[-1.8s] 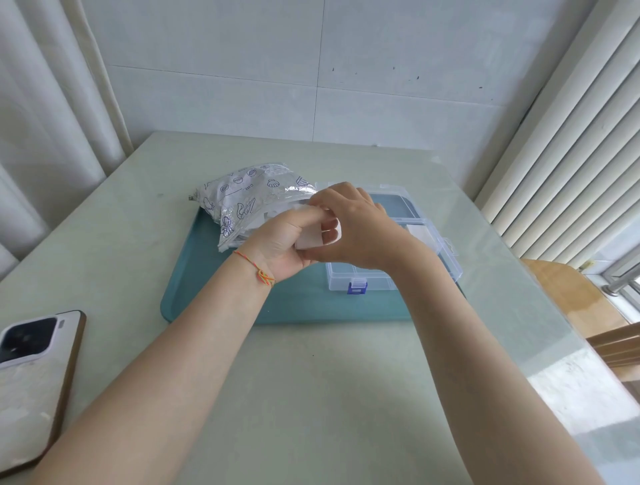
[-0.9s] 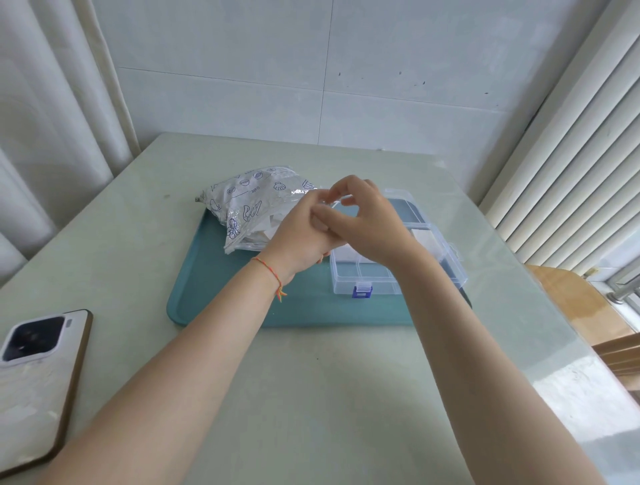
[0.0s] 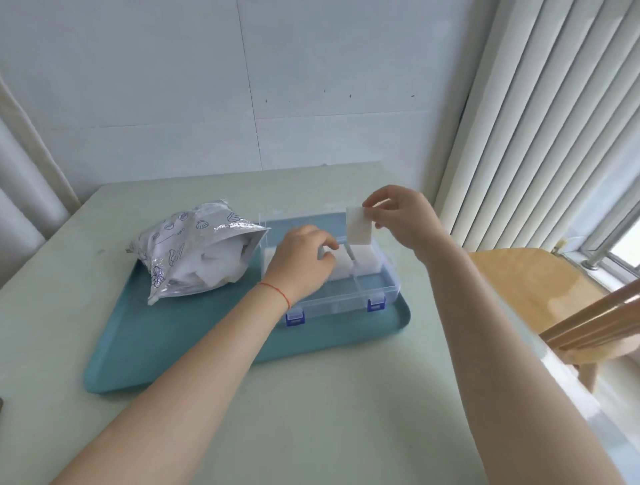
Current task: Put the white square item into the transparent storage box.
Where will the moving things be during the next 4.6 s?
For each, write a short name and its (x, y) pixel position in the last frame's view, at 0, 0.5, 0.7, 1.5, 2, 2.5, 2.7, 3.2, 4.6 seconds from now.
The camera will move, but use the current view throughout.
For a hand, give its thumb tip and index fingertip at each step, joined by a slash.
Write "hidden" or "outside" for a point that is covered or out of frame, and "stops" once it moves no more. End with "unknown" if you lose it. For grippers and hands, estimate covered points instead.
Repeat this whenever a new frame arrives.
silver foil bag: (195, 250) (195, 250) (195, 250) (195, 250) (225, 237) (200, 234) (196, 234) (190, 236) (182, 242)
thin stack of white square pads: (359, 226) (365, 242) (364, 249) (368, 257) hidden hidden hidden hidden hidden
thin stack of white square pads: hidden hidden hidden hidden hidden hidden hidden (219, 254) (258, 295)
left hand: (322, 253)/(333, 247) (341, 255)/(350, 239) (348, 258)/(353, 243) (367, 262)/(367, 258) (222, 240)/(223, 218) (172, 275)/(177, 258) (167, 269)/(177, 254) (176, 257)/(181, 249) (242, 276)/(248, 286)
right hand: (370, 211)/(368, 207) (370, 223)/(368, 223) (366, 230)/(363, 229) (373, 230)/(360, 233) (287, 232)/(282, 242) (212, 281)/(226, 278) (232, 273)/(228, 268) (221, 260)/(228, 268) (253, 280)/(267, 276)

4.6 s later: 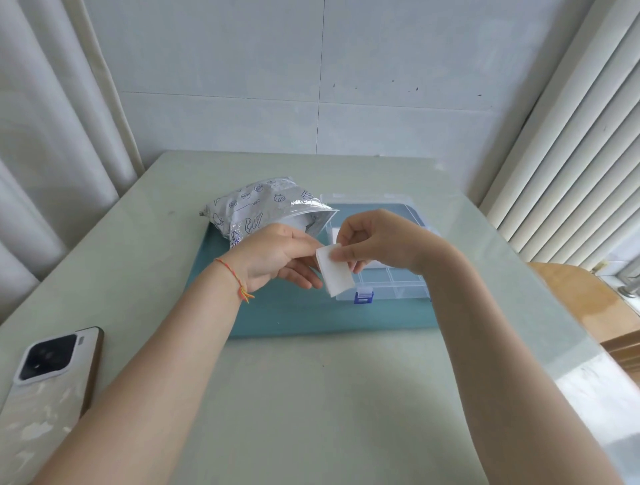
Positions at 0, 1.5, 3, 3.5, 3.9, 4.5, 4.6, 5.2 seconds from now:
thin stack of white square pads: (335, 270) (252, 213) (244, 214) (244, 224) (256, 219) (282, 228) (280, 232) (283, 244)
left hand: (323, 250)/(330, 260) (249, 208)/(266, 209) (257, 204)/(269, 192) (251, 221)/(263, 203) (257, 191)/(268, 190) (293, 202)/(306, 204) (296, 205)/(305, 207) (306, 223)/(302, 222)
right hand: (334, 255)/(344, 253) (297, 239)/(297, 242) (312, 221)/(308, 229) (300, 239)/(298, 239) (309, 234)/(317, 250) (287, 218)/(295, 229) (285, 221)/(296, 231) (274, 261)/(257, 206)

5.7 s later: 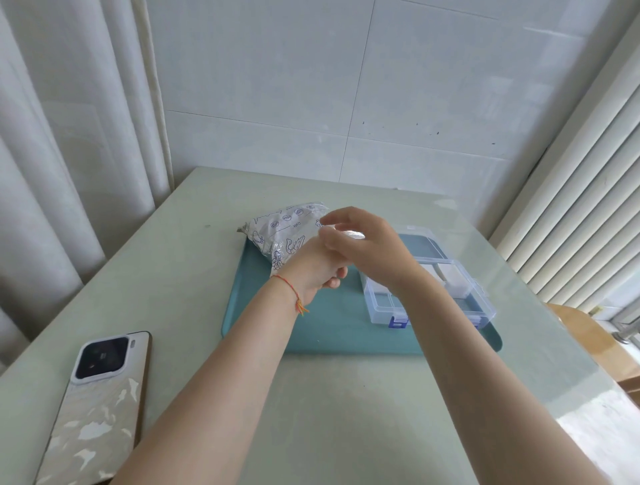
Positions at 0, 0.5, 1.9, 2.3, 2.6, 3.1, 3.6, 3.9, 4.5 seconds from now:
silver foil bag: (286, 232) (286, 232) (286, 232) (286, 232) (286, 232) (298, 237) (316, 243) stops
thin stack of white square pads: (334, 260) (335, 254) (456, 271) (458, 279) (458, 285) hidden hidden hidden hidden
left hand: (354, 257)/(359, 251) (366, 249)/(355, 243) (439, 268)/(450, 266) (448, 274)/(460, 276) (456, 277)/(461, 281) (398, 239)/(400, 240) (297, 229)/(301, 231) (308, 221)/(306, 224) (312, 219)/(308, 222)
right hand: (326, 230)/(321, 219) (350, 206)/(319, 223) (463, 259)/(458, 258) (462, 262)/(458, 260) (463, 265)/(454, 261) (462, 236)/(446, 239) (354, 259)/(347, 256) (337, 250)/(346, 237) (332, 240)/(338, 245)

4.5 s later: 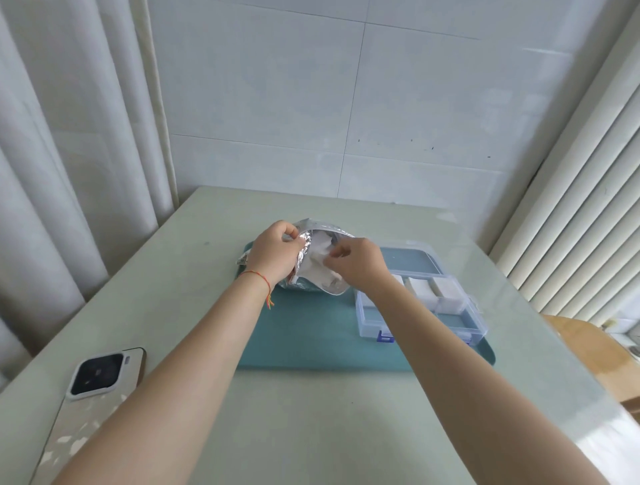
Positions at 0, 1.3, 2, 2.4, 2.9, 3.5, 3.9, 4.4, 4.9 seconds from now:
thick bunch of white square pads: (322, 254) (334, 263) (373, 260) (363, 262) (363, 258) (368, 266) (366, 269) (367, 273) (373, 273)
left hand: (303, 236)/(299, 240) (295, 246)/(296, 242) (373, 236)/(379, 252) (361, 255)/(363, 253) (362, 251)/(374, 250) (371, 264)/(378, 262) (369, 256)/(386, 260) (367, 249)/(385, 260) (360, 247)/(387, 262)
right hand: (324, 256)/(330, 261) (352, 264)/(354, 261) (395, 261)/(386, 255) (386, 264)/(393, 270) (387, 252)/(388, 260) (403, 255)/(405, 256) (392, 259)/(394, 248) (385, 259)/(389, 257) (390, 258)/(386, 251)

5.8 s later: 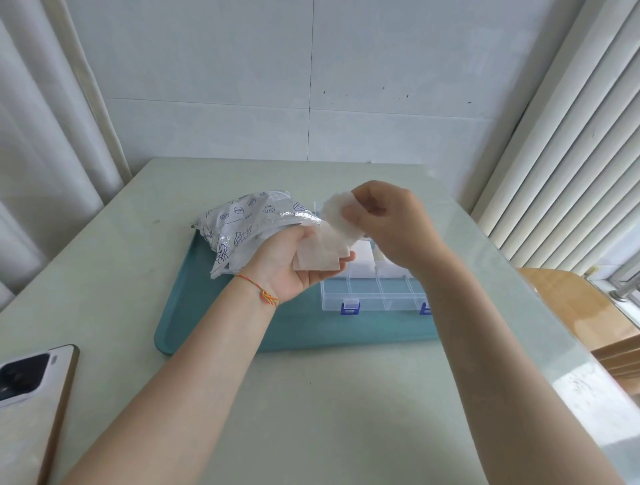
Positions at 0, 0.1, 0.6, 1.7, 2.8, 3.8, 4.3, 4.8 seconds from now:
thick bunch of white square pads: (327, 238) (327, 238) (318, 236) (321, 240) (333, 222) (332, 217) (341, 219) (336, 243)
left hand: (318, 231)/(338, 233) (317, 230)/(338, 233) (309, 215)/(327, 212) (307, 214)/(332, 211) (327, 229)/(339, 222) (317, 218)/(325, 209) (320, 224)/(334, 226) (326, 240)/(343, 243)
right hand: (344, 209)/(344, 210) (346, 207)/(350, 210) (316, 231)/(333, 243) (335, 238)/(345, 242) (350, 215)/(356, 225) (341, 219)/(338, 220) (355, 216)/(362, 205) (341, 232)/(338, 227)

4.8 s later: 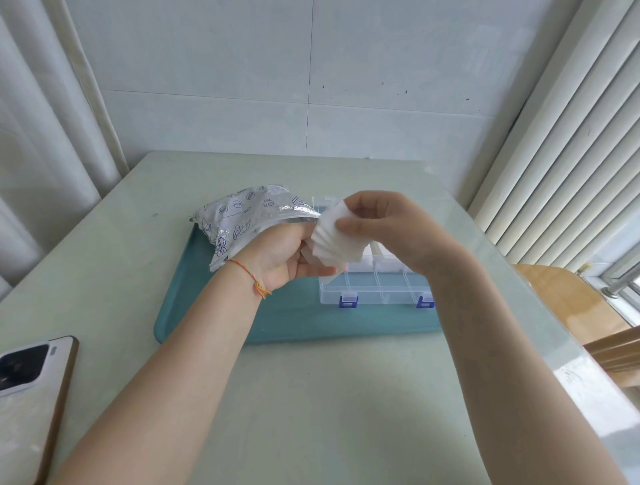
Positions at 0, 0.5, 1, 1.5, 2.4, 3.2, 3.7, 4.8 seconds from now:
thick bunch of white square pads: (335, 236) (332, 237) (331, 217) (320, 246) (322, 243) (319, 242) (321, 239) (321, 236)
left hand: (325, 233)/(342, 237) (329, 216)/(352, 230) (332, 192)/(349, 203) (338, 223)/(346, 218) (329, 191)/(356, 217) (332, 196)/(348, 218) (319, 189)/(349, 215) (311, 207)/(342, 221)
right hand: (340, 225)/(337, 220) (333, 227)/(339, 214) (334, 207)/(328, 222) (310, 280)/(316, 217) (307, 277)/(305, 213) (307, 272)/(312, 218) (305, 267)/(309, 190) (308, 263)/(309, 182)

